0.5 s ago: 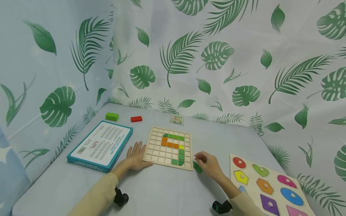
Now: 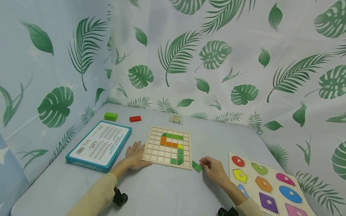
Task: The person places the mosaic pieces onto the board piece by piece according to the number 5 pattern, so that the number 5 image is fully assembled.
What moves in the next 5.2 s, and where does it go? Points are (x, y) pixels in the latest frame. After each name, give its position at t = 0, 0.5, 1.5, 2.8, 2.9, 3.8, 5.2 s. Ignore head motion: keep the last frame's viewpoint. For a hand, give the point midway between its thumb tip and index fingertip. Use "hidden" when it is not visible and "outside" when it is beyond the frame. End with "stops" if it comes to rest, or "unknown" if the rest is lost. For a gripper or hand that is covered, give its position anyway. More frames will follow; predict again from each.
green square tile: (198, 168) (198, 167) (192, 161) (167, 158) stops
right hand: (208, 163) (204, 167) (199, 160) (174, 156) (174, 156) (176, 156) (200, 162)

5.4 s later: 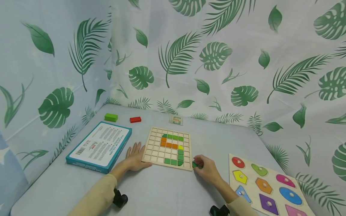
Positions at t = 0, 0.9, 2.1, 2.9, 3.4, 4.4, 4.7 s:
dark green quarter-circle tile: (195, 165) (196, 165) (176, 158) (163, 157) stops
right hand: (200, 163) (200, 164) (181, 155) (168, 155) (166, 156) (179, 151) (192, 152)

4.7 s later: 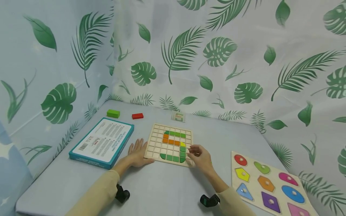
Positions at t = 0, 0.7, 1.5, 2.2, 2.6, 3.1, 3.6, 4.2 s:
light green square tile: (208, 163) (208, 163) (206, 160) (189, 152) (180, 150) (169, 148) (163, 149) (162, 150)
right hand: (195, 150) (213, 156) (211, 158) (195, 150) (186, 147) (174, 147) (170, 146) (169, 146)

